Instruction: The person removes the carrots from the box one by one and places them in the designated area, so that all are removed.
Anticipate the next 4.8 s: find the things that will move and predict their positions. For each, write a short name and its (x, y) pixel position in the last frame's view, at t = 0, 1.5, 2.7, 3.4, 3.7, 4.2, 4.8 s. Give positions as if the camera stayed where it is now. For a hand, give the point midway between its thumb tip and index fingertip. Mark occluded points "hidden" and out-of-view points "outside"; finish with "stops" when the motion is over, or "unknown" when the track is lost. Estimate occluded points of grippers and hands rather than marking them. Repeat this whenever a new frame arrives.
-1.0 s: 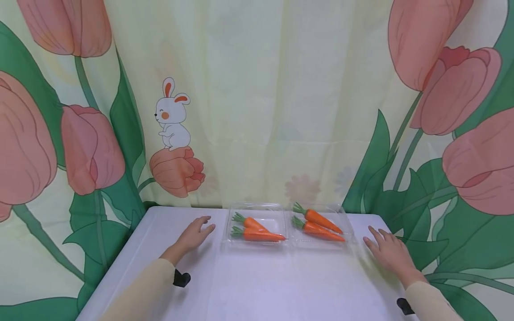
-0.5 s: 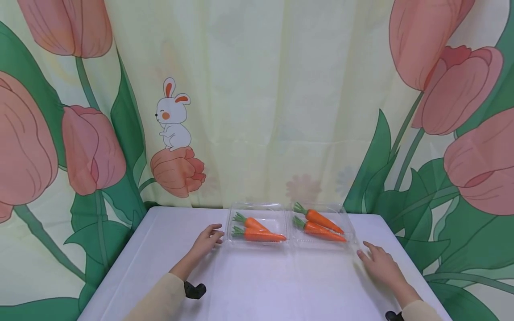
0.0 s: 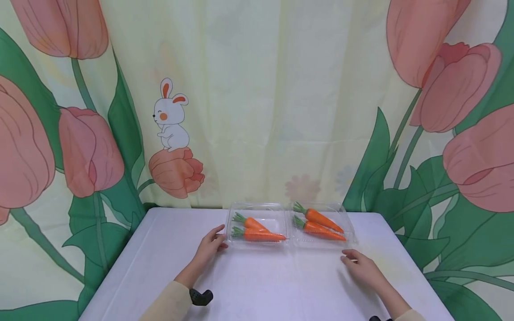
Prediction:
clear plastic clamshell box: (257, 226) (260, 231) (262, 245) (265, 252) (266, 255) stops
orange toy carrot: (259, 235) (261, 241) (263, 256) (266, 263) stops
orange toy carrot: (255, 226) (258, 231) (260, 246) (262, 252) stops
left hand: (226, 232) (229, 240) (227, 255) (230, 268) (231, 272) (231, 275) (231, 277)
right hand: (346, 256) (308, 257) (299, 266) (303, 273) (304, 276) stops

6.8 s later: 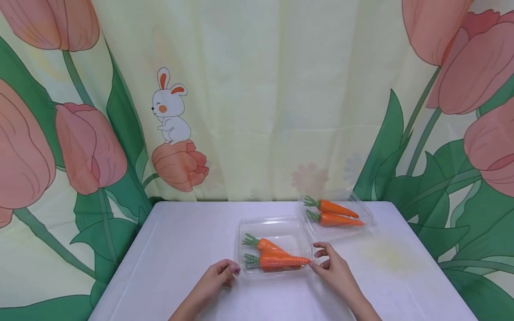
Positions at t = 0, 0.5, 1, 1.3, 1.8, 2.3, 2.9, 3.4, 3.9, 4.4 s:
left hand: (241, 269) (233, 254) (238, 247) stops
right hand: (315, 257) (315, 252) (314, 246) (312, 234) (307, 210) (299, 206) (290, 220) (290, 221) (288, 223) (277, 252)

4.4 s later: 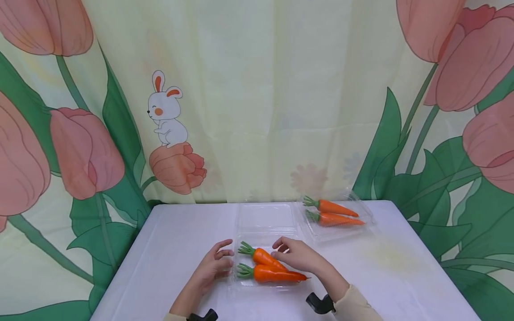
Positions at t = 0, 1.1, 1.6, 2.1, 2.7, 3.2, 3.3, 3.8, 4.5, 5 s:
orange toy carrot: (271, 274) (268, 274) (268, 275) (268, 271) (275, 258) (286, 253) (288, 252) (303, 254) (330, 262) (339, 272)
right hand: (276, 254) (264, 276) (265, 276) (266, 272) (270, 254) (280, 244) (283, 244) (301, 241) (331, 251) (340, 258)

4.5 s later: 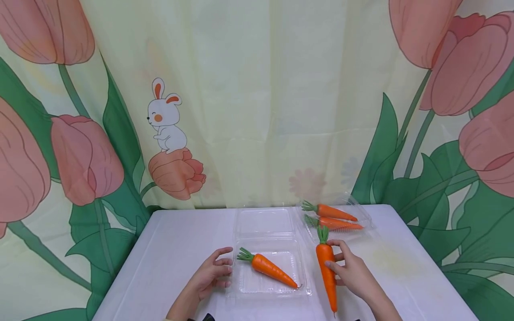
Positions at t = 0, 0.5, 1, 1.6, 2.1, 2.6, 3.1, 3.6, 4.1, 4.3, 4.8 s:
orange toy carrot: (327, 267) (336, 277) (335, 273) (339, 279) (338, 278) stops
right hand: (330, 256) (339, 263) (338, 259) (341, 265) (342, 266) (340, 265) (335, 259) (328, 248) (307, 246) (298, 249) (275, 262)

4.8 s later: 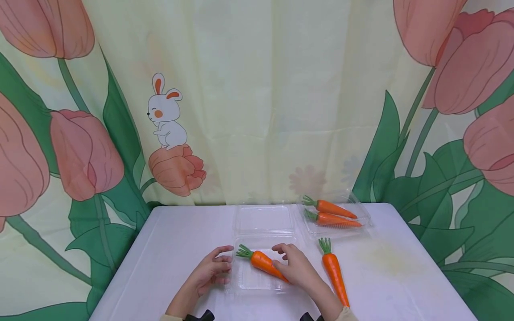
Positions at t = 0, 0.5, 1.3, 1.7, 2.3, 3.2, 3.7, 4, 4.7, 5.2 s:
orange toy carrot: (267, 265) (267, 264) (267, 264) (267, 264) (265, 260) (273, 247) (282, 247) (296, 250) (330, 264) (351, 273)
right hand: (274, 259) (268, 267) (270, 267) (270, 267) (268, 262) (277, 248) (287, 248) (301, 251) (335, 263) (356, 275)

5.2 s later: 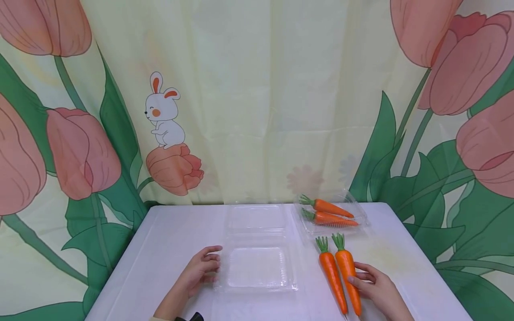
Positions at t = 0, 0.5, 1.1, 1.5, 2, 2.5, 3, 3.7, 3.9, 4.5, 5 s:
clear plastic clamshell box: (257, 249) (241, 250) (216, 250) (198, 250) (191, 250) stops
clear plastic clamshell box: (332, 215) (332, 215) (332, 215) (332, 215) (332, 215) (332, 215) (332, 215) (327, 214) (321, 214) (299, 217) (283, 216)
left hand: (222, 256) (204, 256) (178, 258) (159, 257) (150, 258) (168, 242) (216, 245) (246, 260) (249, 260) (242, 258) (234, 253)
right hand: (352, 273) (356, 276) (355, 274) (351, 273) (354, 272) (368, 256) (380, 227) (369, 222) (361, 222) (337, 222) (319, 223)

